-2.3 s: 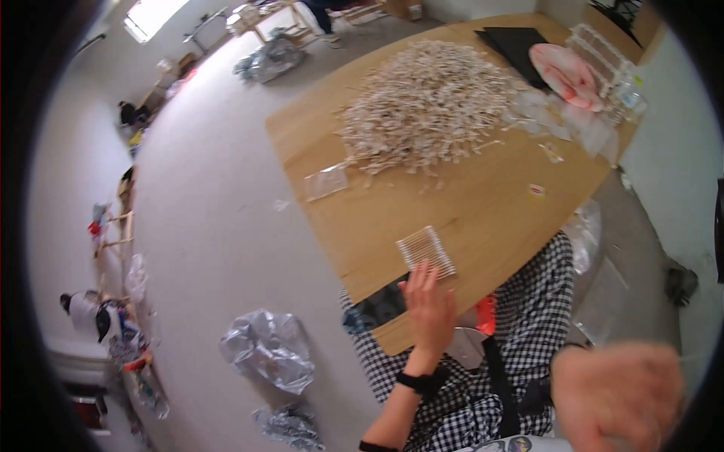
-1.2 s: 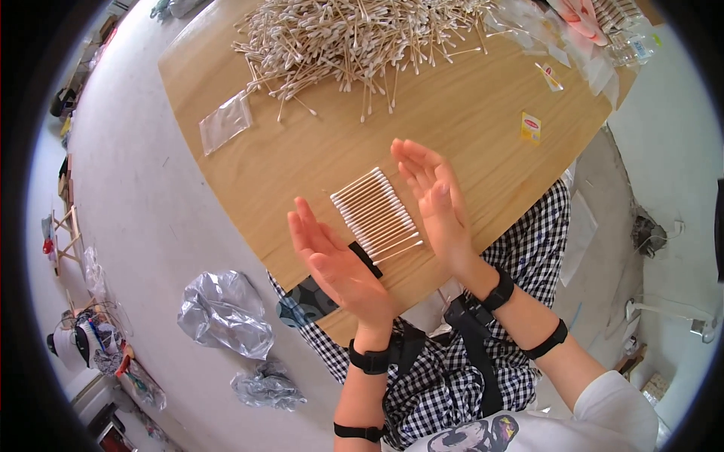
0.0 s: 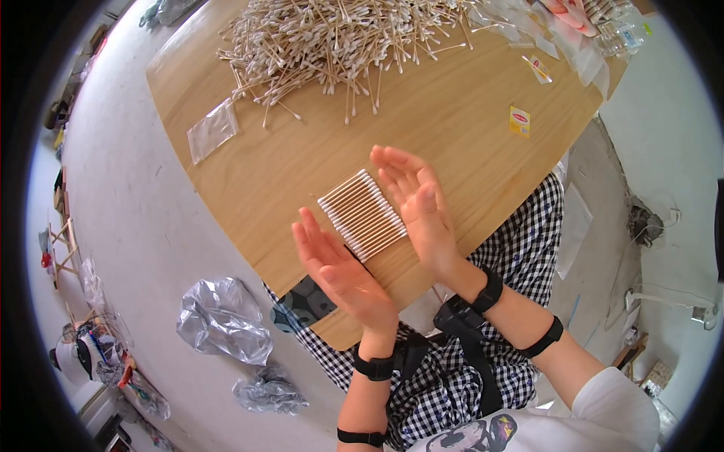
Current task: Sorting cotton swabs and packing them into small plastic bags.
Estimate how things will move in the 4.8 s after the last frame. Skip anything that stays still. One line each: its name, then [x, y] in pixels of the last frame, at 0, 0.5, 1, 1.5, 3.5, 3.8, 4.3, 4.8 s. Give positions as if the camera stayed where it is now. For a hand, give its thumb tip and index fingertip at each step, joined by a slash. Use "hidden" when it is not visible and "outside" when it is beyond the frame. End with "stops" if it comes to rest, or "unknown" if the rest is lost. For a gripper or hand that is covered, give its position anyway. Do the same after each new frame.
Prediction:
larger row of cotton swabs: [369, 225] [373, 225] [384, 221] [385, 220] hidden [389, 226] hidden hidden
smaller row of cotton swabs: [348, 194] [350, 194] [359, 187] [360, 186] hidden [362, 187] hidden hidden
right hand: [434, 178]/[389, 145] [424, 146]/[388, 124] [431, 186]/[416, 179] [420, 213]/[416, 221] [419, 201]/[402, 207] [413, 200]/[401, 201] [407, 198]/[397, 197] [399, 200]/[393, 196]

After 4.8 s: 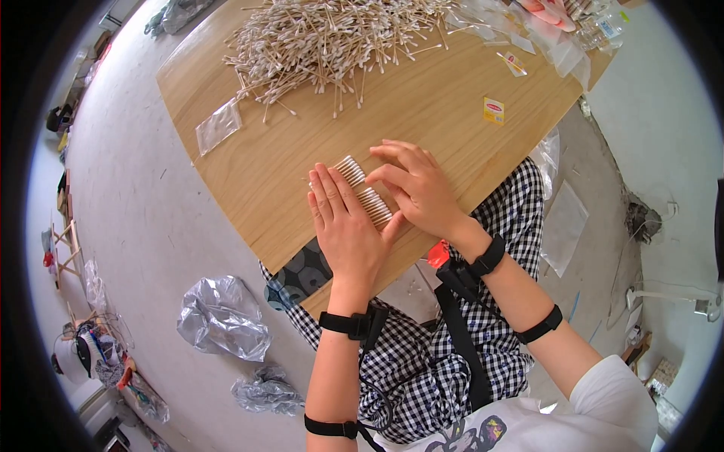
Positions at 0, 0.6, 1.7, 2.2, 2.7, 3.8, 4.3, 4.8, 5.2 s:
larger row of cotton swabs: hidden [371, 205] [325, 252] [330, 268] [331, 243] stops
small clear plastic bag: hidden hidden hidden hidden hidden [444, 134] [385, 301] [380, 312] [386, 340]
small white paper card: hidden hidden hidden hidden hidden [441, 131] [372, 295] [351, 320] [398, 241]
single cotton swab: hidden hidden hidden hidden hidden [418, 107] [435, 116] stops
right hand: [382, 186]/[376, 182] [355, 169]/[356, 163] [305, 225]/[288, 192] [296, 225]/[280, 195] [464, 71]/[467, 52] [432, 162]/[435, 152] [411, 296]/[412, 295] [383, 336]/[378, 304] [409, 226]/[405, 226]

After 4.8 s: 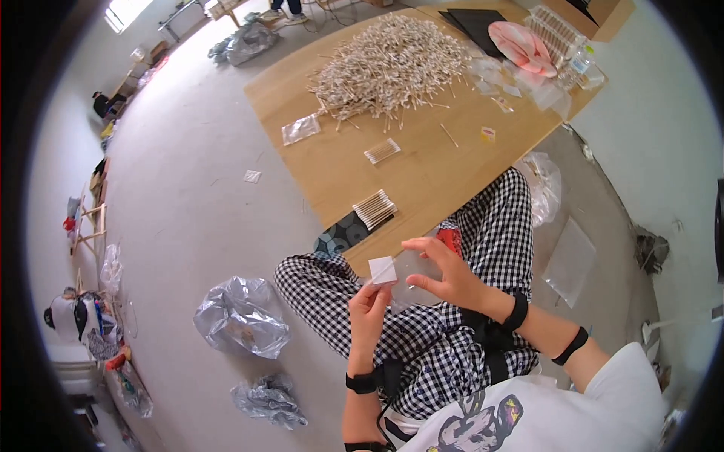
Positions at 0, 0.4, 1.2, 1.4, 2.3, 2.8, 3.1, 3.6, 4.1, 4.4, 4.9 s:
small clear plastic bag: [405, 277] [405, 311] [386, 275] [376, 277] [401, 301] [364, 293] [318, 269] [332, 250] [329, 249] [343, 241] [324, 246]
small white paper card: [382, 270] [424, 220] [474, 136] stops
left hand: [386, 287]/[391, 280] [401, 304]/[403, 301] [375, 286]/[374, 281] [384, 286]/[395, 287] [409, 313]/[407, 324] [377, 302]/[363, 281] [332, 274]/[316, 265] [339, 266]/[322, 224] [341, 266]/[319, 216] [358, 257]/[335, 206] [382, 246]/[336, 216]
right hand: [408, 280]/[406, 250] [432, 211]/[429, 214] [403, 277]/[402, 267] [403, 289]/[385, 276] [407, 296]/[403, 286] [376, 292]/[378, 282] [402, 277]/[403, 269] [412, 274]/[410, 265] [418, 272]/[417, 263] [417, 273]/[416, 263] [425, 255]/[423, 245]

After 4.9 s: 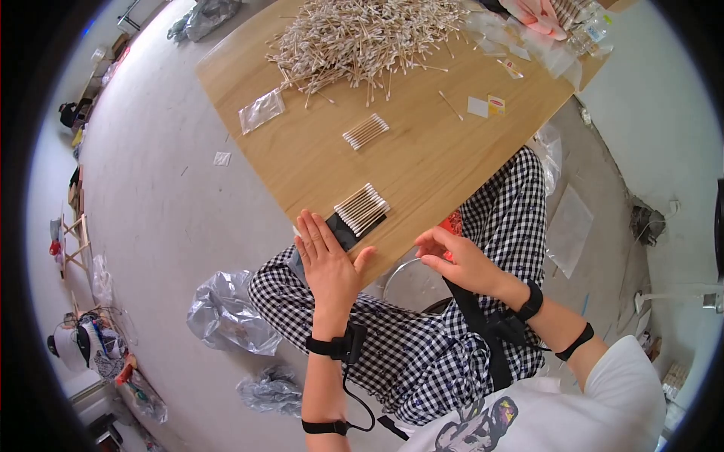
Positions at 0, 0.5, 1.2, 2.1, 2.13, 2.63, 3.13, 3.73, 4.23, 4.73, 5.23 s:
larger row of cotton swabs: [361, 209] [369, 207] hidden [359, 220] [358, 220] [351, 227] [349, 232] [343, 236] [338, 243] [337, 245] [318, 254]
small clear plastic bag: [303, 259] [312, 260] [312, 260] [307, 259] [306, 259] [304, 262] [320, 254] [324, 253] [326, 255] [322, 258] [317, 257]
left hand: [371, 246]/[313, 216] [412, 246]/[351, 205] unknown
right hand: [423, 258]/[419, 245] [381, 184]/[375, 170] [404, 205]/[400, 210] [355, 194]/[338, 168] [353, 195]/[334, 169] [341, 210]/[322, 185] [341, 211]/[317, 188] [331, 216]/[311, 194] [325, 226]/[303, 202] [322, 228]/[301, 205] [306, 232]/[287, 206]

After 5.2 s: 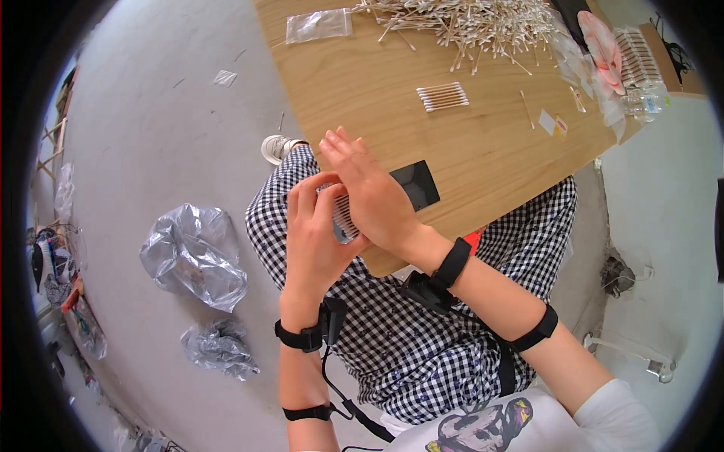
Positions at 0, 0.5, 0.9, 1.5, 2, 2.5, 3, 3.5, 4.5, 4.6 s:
larger row of cotton swabs: [345, 214] [349, 212] [356, 212] [341, 211] [337, 207] [360, 208] stops
small clear plastic bag: [342, 217] [337, 219] [339, 219] [327, 217] [323, 216] [334, 219] [334, 219] [331, 216] [341, 213] [341, 213]
yellow label card with red logo: [561, 127] [561, 127] [561, 127] [561, 127] [501, 186] [427, 254] [387, 274] [400, 193] [366, 204] [366, 204]
left hand: [361, 227]/[345, 189] [319, 208]/[310, 201] [312, 199]/[321, 216] [297, 217]/[299, 205] [300, 215]/[304, 202] [392, 278]/[385, 247] [387, 268]/[369, 244] [316, 204]/[284, 193] [335, 198]/[329, 211] [335, 198]/[330, 210]
right hand: [339, 184]/[325, 144] [418, 175]/[397, 142] [409, 179]/[384, 145] [526, 122]/[542, 99] [505, 217]/[504, 190] [435, 263]/[434, 261] [391, 269]/[392, 251] [411, 187]/[416, 184] [373, 201]/[380, 196] [373, 199]/[381, 194]

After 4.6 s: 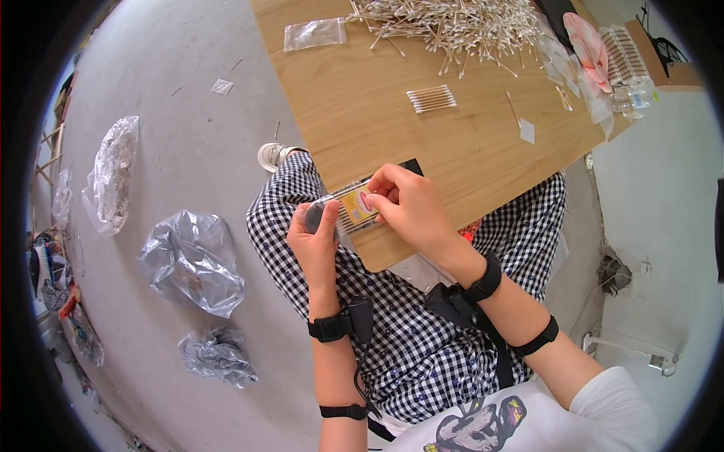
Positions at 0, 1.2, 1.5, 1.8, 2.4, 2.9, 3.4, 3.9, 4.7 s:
smaller row of cotton swabs: [431, 99] [431, 99] [431, 99] [431, 99] [431, 99] [431, 99] [431, 99] [419, 103] [437, 141]
yellow label card with red logo: [360, 205] [355, 207] [355, 208] [354, 208] [353, 208] [350, 209] [348, 210] [342, 213] [356, 209]
left hand: [330, 200]/[325, 212] [330, 201]/[325, 210] [330, 200]/[327, 211] [330, 200]/[325, 211] [330, 201]/[325, 212] [329, 202]/[325, 211] [330, 205]/[321, 214] [328, 198]/[290, 180] [435, 172]/[425, 129]
right hand: [367, 199]/[374, 195] [388, 211]/[377, 217] [392, 209]/[377, 213] [397, 199]/[380, 202] [389, 194]/[367, 197] [386, 192]/[361, 193] [392, 176]/[365, 151] [413, 124]/[426, 82] [413, 92]/[427, 63]

